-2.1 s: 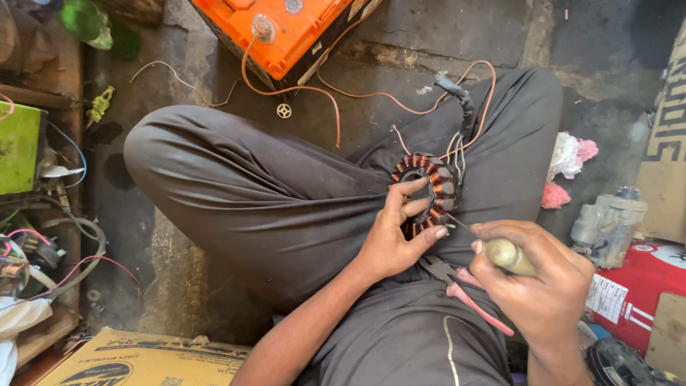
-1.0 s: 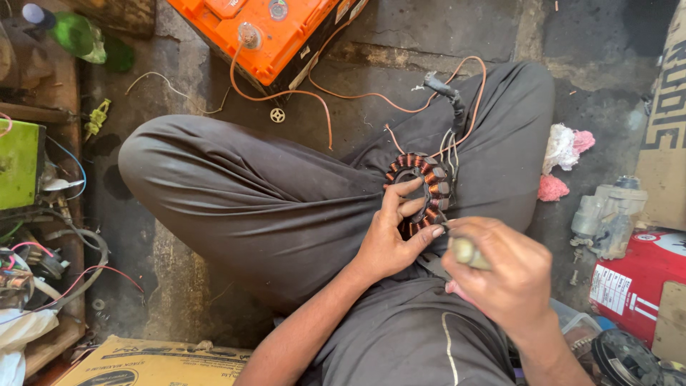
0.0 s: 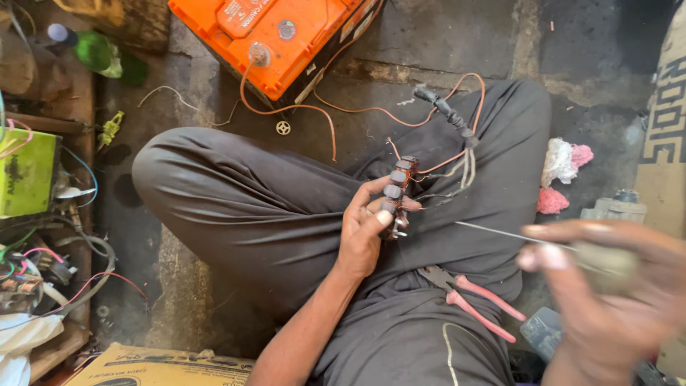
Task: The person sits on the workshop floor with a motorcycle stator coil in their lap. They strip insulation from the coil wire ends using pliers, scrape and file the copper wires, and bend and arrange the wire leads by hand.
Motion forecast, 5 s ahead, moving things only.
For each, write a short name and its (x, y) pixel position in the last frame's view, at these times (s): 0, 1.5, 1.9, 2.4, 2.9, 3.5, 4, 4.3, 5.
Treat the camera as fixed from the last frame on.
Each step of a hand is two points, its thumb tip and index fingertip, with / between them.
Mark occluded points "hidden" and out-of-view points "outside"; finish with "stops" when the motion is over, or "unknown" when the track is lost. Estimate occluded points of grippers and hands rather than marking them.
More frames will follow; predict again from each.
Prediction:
copper-wound stator coil: (398, 197) (402, 202) (409, 203) (412, 205) (409, 205) (401, 202) stops
wooden-handled needle file: (573, 255) (468, 231) (489, 250) (489, 248) (477, 240) (527, 221) (458, 227) (473, 230) (489, 235)
black-sleeved wire harness: (456, 120) (462, 130) (472, 129) (476, 131) (472, 133) (472, 139) (472, 141) stops
left hand: (388, 214)/(395, 179) (383, 214)/(393, 186) (397, 226)/(407, 187) (399, 229)/(411, 189) (396, 226)/(406, 188) (375, 215)/(397, 190) stops
right hand: (547, 250)/(588, 231) (456, 220)/(477, 225) (473, 236)/(497, 231) (469, 233)/(491, 225) (458, 226)/(474, 220) (503, 203)/(530, 195) (442, 219)/(463, 210) (456, 220)/(475, 211) (474, 220)/(498, 214)

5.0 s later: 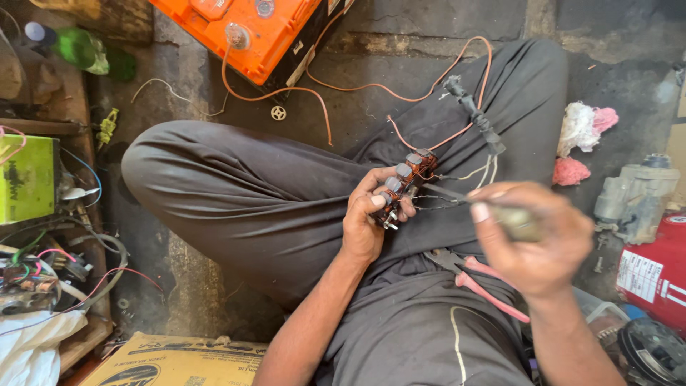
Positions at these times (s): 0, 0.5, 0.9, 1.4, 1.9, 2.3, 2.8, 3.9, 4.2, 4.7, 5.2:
copper-wound stator coil: (405, 188) (404, 187) (403, 188) (409, 193) (407, 183) (420, 185) (414, 190) (428, 193) (436, 194) stops
wooden-handled needle file: (496, 214) (465, 224) (454, 229) (479, 176) (505, 193) (482, 229) (446, 238) (494, 234) (494, 239) (477, 259) (486, 252)
black-sleeved wire harness: (478, 118) (475, 116) (475, 116) (480, 116) (483, 117) (479, 109) (477, 112) (498, 119) (498, 116) (494, 111) (493, 112)
left hand: (378, 197)/(400, 173) (377, 197)/(398, 172) (377, 195)/(397, 172) (385, 205)/(409, 179) (392, 190)/(410, 168) (411, 202)/(419, 168) (401, 205)/(414, 172) (411, 216)/(423, 179) (433, 226)/(430, 187) (436, 229)/(431, 189) (440, 233)/(435, 191)
right hand: (480, 199)/(505, 192) (457, 204)/(471, 204) (437, 215)/(450, 211) (457, 179)/(464, 164) (483, 182)/(501, 169) (462, 216)/(476, 210) (443, 237)/(452, 235) (479, 227)/(502, 220) (484, 232)/(504, 226) (472, 253)/(484, 252) (482, 251)/(487, 246)

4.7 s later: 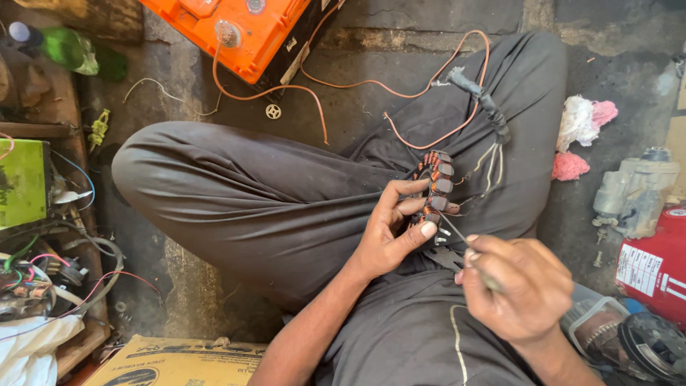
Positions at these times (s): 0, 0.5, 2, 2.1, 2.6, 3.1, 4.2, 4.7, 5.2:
copper-wound stator coil: (435, 193) (435, 194) (437, 195) (436, 195) (434, 191) (420, 180) (473, 235) (425, 173) (412, 165)
wooden-handled needle file: (476, 257) (488, 251) (479, 256) (483, 253) (483, 253) (606, 259) hidden hidden (500, 181)
black-sleeved wire harness: (492, 107) (491, 108) (498, 107) (496, 109) (491, 109) (475, 99) hidden (559, 119) (503, 117)
left hand: (434, 228)/(429, 186) (439, 231)/(433, 188) (443, 233)/(435, 190) (442, 232)/(435, 191) (436, 224)/(430, 185) (409, 197)/(418, 168) (436, 264)/(444, 237) (388, 186)/(410, 167) (391, 145)/(405, 153)
right hand: (472, 252)/(483, 251) (481, 249)/(486, 245) (475, 253)/(478, 243) (478, 252)/(482, 239) (472, 243)/(476, 237) (595, 259)/(626, 248) (527, 240)/(525, 214) (544, 212)/(567, 201) (453, 169)/(459, 160)

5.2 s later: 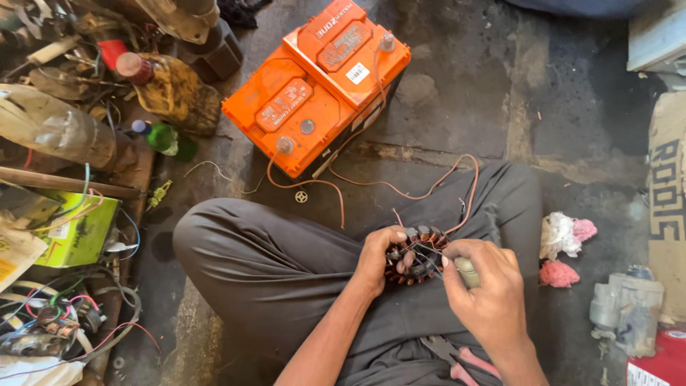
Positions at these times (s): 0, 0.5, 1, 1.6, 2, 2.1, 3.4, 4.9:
wooden-handled needle file: (460, 266) (544, 266) (503, 323) stops
pink-handled pliers: (459, 362) (459, 362) (459, 362) (459, 362) (472, 365) (477, 359) (456, 269) (451, 265)
black-sleeved wire harness: (493, 223) (498, 242) (494, 230) (489, 213) (496, 215) (495, 211) (484, 199) (486, 202)
left hand: (397, 235)/(409, 244) (402, 232)/(412, 240) (415, 230)/(420, 231) (416, 236)/(420, 225) (431, 240)/(427, 227) stops
right hand: (448, 262)/(453, 255) (531, 260)/(552, 266) (461, 291)/(473, 272) (480, 294)/(491, 273) outside/(495, 358) outside/(498, 367) (464, 323)/(460, 271) (466, 313)/(458, 262)

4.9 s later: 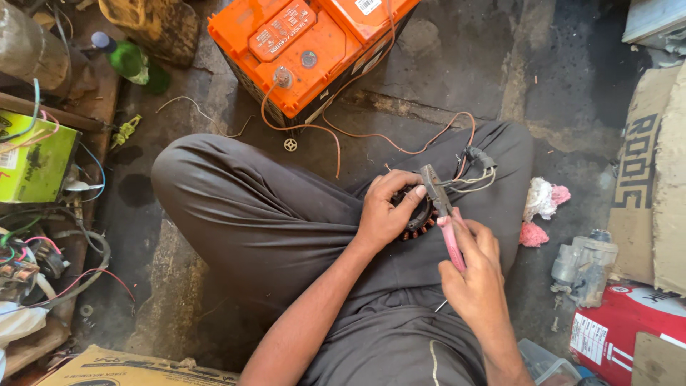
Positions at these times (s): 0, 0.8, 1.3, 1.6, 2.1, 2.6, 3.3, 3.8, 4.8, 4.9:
pink-handled pliers: (445, 219) (445, 221) (446, 222) (447, 223) (449, 221) (458, 255) (448, 231) (447, 235) (446, 268) (443, 262)
right hand: (451, 265)/(448, 218) (430, 239)/(442, 237) (443, 265)/(438, 234) (440, 267)/(434, 239) (451, 259)/(457, 226) (457, 300)/(451, 262) (440, 264)/(445, 241) (437, 254)/(437, 253) (449, 318)/(435, 271) (445, 311)/(433, 266)

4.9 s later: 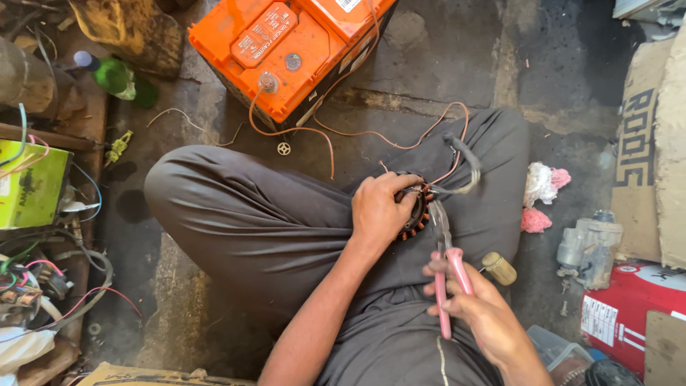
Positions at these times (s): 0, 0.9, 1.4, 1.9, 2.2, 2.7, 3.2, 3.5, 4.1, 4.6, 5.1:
copper-wound stator coil: (411, 207) (416, 201) (418, 207) (421, 209) (421, 209) (419, 206) (417, 204) (418, 204) (404, 209) (404, 243) (401, 228)
pink-handled pliers: (446, 255) (448, 234) (444, 240) (445, 241) (447, 242) (444, 242) (444, 242) (447, 243) (542, 249) (515, 259) (506, 280)
black-sleeved wire harness: (468, 155) (476, 160) (477, 169) (477, 172) (468, 170) (465, 171) (465, 169) (463, 171) (443, 172) stops
left hand: (414, 191)/(419, 179) (423, 204)/(428, 191) (422, 215)/(432, 199) (422, 217)/(433, 199) (423, 218)/(434, 198) (421, 215)/(432, 197) (420, 216)/(431, 197) (423, 214)/(431, 199) (396, 210)/(382, 169) (413, 216)/(414, 229) (402, 205)/(398, 213)
right hand: (452, 303)/(436, 259) (440, 277)/(436, 242) (438, 257)/(422, 263) (438, 257)/(425, 252) (437, 257)/(429, 266) (440, 289)/(433, 258) (435, 288)/(436, 269) (436, 291)/(434, 252) (520, 281)/(522, 253) (499, 258)/(516, 236) (522, 241)/(528, 239)

